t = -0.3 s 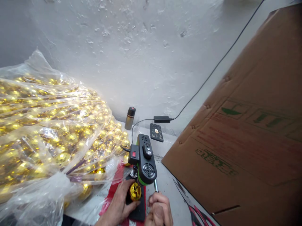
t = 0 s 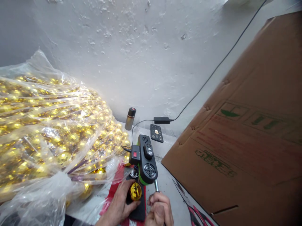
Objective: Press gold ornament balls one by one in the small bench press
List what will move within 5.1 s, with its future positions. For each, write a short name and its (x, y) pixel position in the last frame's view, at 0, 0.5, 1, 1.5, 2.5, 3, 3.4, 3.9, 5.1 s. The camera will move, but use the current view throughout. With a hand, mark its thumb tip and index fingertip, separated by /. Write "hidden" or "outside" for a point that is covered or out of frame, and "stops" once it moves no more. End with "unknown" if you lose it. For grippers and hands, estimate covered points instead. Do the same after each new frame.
gold ornament ball: (135, 191) (136, 191) (126, 217) hidden hidden hidden hidden hidden hidden
gold ornament ball: hidden hidden hidden hidden (122, 186) (131, 189) (132, 188) (134, 191) (135, 192)
metal press lever with black grip: (157, 191) (160, 197) (162, 205) (161, 205) (166, 209) (165, 207) (165, 208) (163, 208) (157, 193)
left hand: (135, 203)/(135, 182) (136, 202)/(136, 181) (110, 179)/(112, 170) (115, 154)/(110, 155) (130, 194)/(124, 177) (132, 200)/(134, 181) (132, 197)/(134, 183) (137, 199)/(136, 185) (137, 199)/(136, 187)

